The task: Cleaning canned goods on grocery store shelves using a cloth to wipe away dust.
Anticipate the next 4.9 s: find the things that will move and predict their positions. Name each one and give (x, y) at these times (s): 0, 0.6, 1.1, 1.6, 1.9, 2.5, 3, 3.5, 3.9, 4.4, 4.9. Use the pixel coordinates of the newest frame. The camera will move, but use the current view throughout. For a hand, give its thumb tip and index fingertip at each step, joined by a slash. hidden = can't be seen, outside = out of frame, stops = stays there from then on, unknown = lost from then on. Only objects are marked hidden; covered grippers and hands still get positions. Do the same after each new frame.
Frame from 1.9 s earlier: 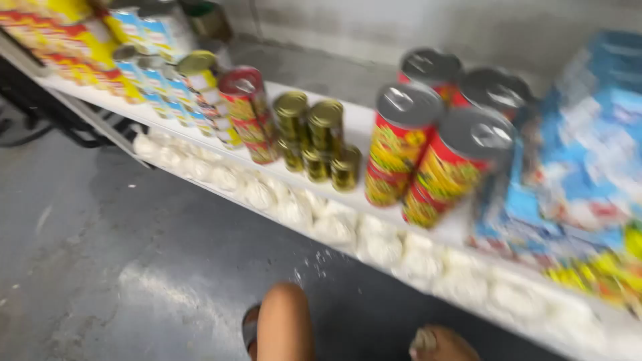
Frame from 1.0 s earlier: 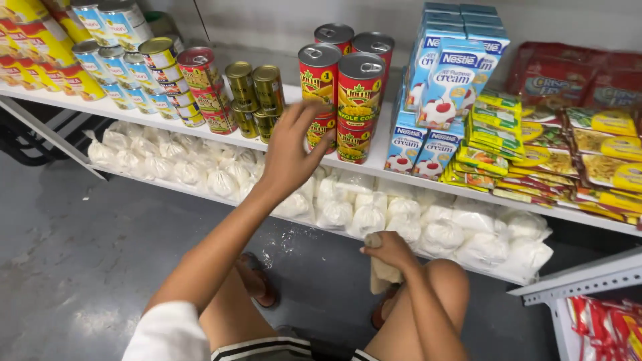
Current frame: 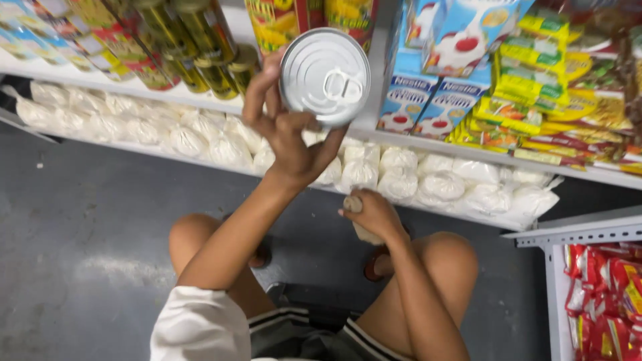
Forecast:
beige cloth: (361, 223) (363, 254) (362, 243) (353, 228) (349, 214) (342, 208) (365, 237) (365, 240) (384, 225) (555, 74) (566, 67)
red and yellow corn can: (324, 78) (327, 216) (332, 216) (329, 216) stops
red and yellow corn can: (279, 22) (279, 22) (279, 22) (279, 22) (279, 22) outside (295, 201) (295, 221) (298, 223) (270, 223) (270, 223)
left hand: (344, 110)/(311, 115) (335, 238)/(327, 187) (334, 231)/(328, 206) (335, 221)/(335, 206) (335, 205)/(326, 203) (307, 5)/outside (302, 216)/(292, 172) (300, 234)/(293, 211) (304, 233)/(296, 211) (336, 199)/(337, 190) outside
right hand: (342, 213)/(350, 201) (349, 231)/(354, 199) (344, 224)/(348, 207) (338, 221)/(340, 206) (335, 204)/(337, 193) (325, 186)/(337, 184) (348, 221)/(361, 210) (357, 234)/(365, 217) (381, 219)/(395, 193) (602, 20)/(621, 3) outside

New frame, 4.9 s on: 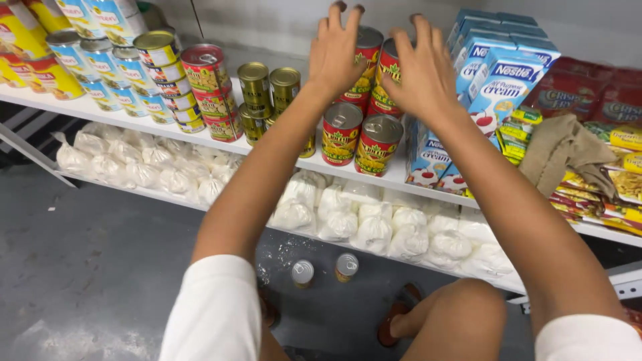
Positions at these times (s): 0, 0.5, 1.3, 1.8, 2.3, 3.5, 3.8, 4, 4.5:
red and yellow corn can: (302, 274) (302, 274) (302, 274) (302, 274) (302, 274) (327, 265) (325, 273) stops
red and yellow corn can: (361, 58) (349, 53) (325, 294) (320, 321) (318, 312) (320, 310) (320, 305) (320, 303) hidden
red and yellow corn can: (393, 68) (386, 70) (345, 308) (337, 313) (335, 314) (345, 316) (341, 312) (339, 314) (333, 304)
left hand: (357, 62)/(360, 12) (358, 77)/(330, 18) (317, 309)/(321, 276) (314, 338)/(312, 304) (310, 317)/(315, 293) (331, 283)/(312, 279) (327, 291)/(313, 296) (326, 292)/(312, 295) (333, 294)/(317, 288)
right hand: (390, 75)/(398, 30) (389, 88)/(394, 21) (348, 324)/(348, 286) (343, 329)/(340, 297) (341, 327)/(336, 298) (364, 280)/(373, 277) (344, 302)/(355, 308) (343, 310)/(351, 309) (342, 302)/(345, 298)

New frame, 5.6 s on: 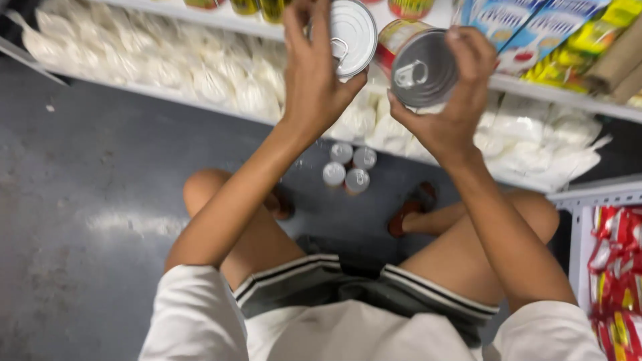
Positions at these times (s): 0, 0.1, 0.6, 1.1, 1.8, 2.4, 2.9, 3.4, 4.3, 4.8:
red and yellow corn can: (346, 38) (342, 89) (336, 198) (347, 156) (340, 161) (350, 154) (360, 147) stops
red and yellow corn can: (416, 62) (419, 111) (360, 196) (368, 160) (360, 166) (368, 152) stops
red and yellow corn can: hidden hidden hidden hidden hidden outside (404, 71) (402, 129) (372, 173) (360, 176)
left hand: (360, 73)/outside (354, 117)/(328, 54) (336, 203)/(330, 170) (337, 168)/(338, 135) (339, 173)/(330, 143) (356, 132)/(345, 95) (338, 116)/(323, 83) (350, 119)/(337, 91) (365, 123)/(356, 98) (362, 96)/(357, 69)
right hand: (391, 88)/(447, 37) (394, 133)/(451, 80) (355, 203)/(365, 176) (356, 170)/(374, 142) (350, 177)/(368, 147) (386, 80)/(382, 70) unknown

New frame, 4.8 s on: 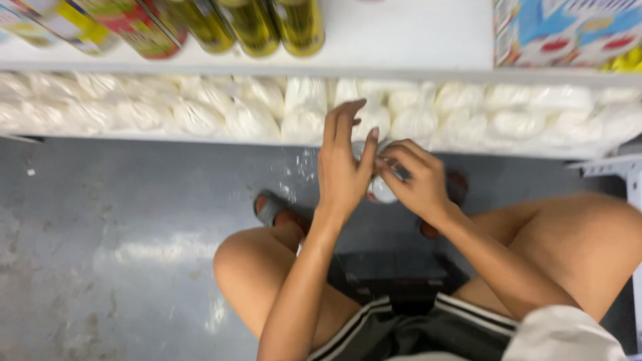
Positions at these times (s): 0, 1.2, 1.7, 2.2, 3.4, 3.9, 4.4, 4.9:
red and yellow corn can: hidden (389, 160) (345, 207) (349, 203) (342, 199) stops
red and yellow corn can: hidden hidden hidden hidden outside (390, 134) (370, 161) (376, 163)
left hand: (377, 129)/(365, 98) (354, 95)/(341, 67) (365, 100)/(357, 80) (366, 110)/(352, 82) (343, 97)/(336, 62) (327, 142)/(338, 100) (326, 150)/(325, 121) outside
right hand: (374, 163)/(377, 158) (382, 180)/(392, 129) (339, 217)/(326, 186) (343, 209)/(334, 186) outside (391, 160)/(401, 91) (382, 172)/(360, 141) (373, 174)/(359, 135)

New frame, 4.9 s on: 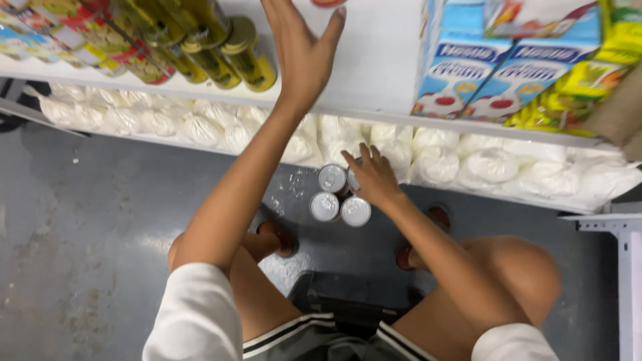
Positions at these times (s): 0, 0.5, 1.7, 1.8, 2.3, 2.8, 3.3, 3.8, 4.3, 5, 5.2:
beige cloth: (620, 112) (620, 112) (396, 170) (348, 169) (374, 162) (347, 186) (362, 165) (358, 176) (375, 153) (383, 169) (399, 170)
red and yellow corn can: (358, 178) (359, 169) hidden hidden (361, 165) stops
red and yellow corn can: (327, 3) outside (307, 180) (299, 183) (299, 166) (313, 167) (327, 179) (323, 175) (330, 175) (318, 170) (310, 172)
left hand: (342, 11)/outside outside (319, 188)/(276, 156) (311, 183)/(278, 152) (311, 171)/(278, 143) (329, 182)/(302, 142) (329, 200)/(317, 149) (329, 200)/(312, 149) (334, 199)/(309, 146) (329, 199)/(300, 145) (327, 195)/(281, 150)
right hand: (355, 189)/(344, 150) (366, 175)/(363, 154) (371, 187)/(390, 157) (337, 183)/(337, 159) (357, 174)/(353, 155) (341, 195)/(324, 177) (357, 185)/(334, 160) (353, 183)/(331, 159) (375, 170)/(341, 157) (386, 178)/(357, 164) (384, 180)/(387, 170)

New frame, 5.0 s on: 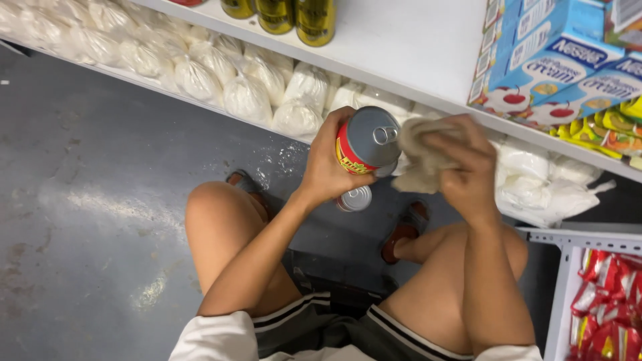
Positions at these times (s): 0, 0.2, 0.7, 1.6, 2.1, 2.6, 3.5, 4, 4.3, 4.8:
beige cloth: (426, 152) (441, 156) (408, 150) outside outside outside (355, 161) (407, 182) (427, 188) (397, 135)
red and yellow corn can: (365, 142) (366, 143) (347, 134) (271, 100) (275, 90) (274, 94) (340, 147) (346, 153) (357, 159) (359, 161)
left hand: (374, 174)/(356, 113) (383, 169)/(349, 113) (367, 134)/(333, 105) (304, 122)/(250, 78) (304, 112)/(251, 66) (310, 120)/(253, 76) (323, 119)/(336, 113) (306, 112)/(349, 122) (322, 111)/(363, 127) (333, 134)/(358, 130)
right hand: (443, 160)/(423, 142) (440, 162)/(449, 153) (414, 163)/(416, 140) outside outside outside (368, 137)/(364, 98) (439, 160)/(431, 148) (470, 154)/(462, 143) (398, 157)/(391, 117)

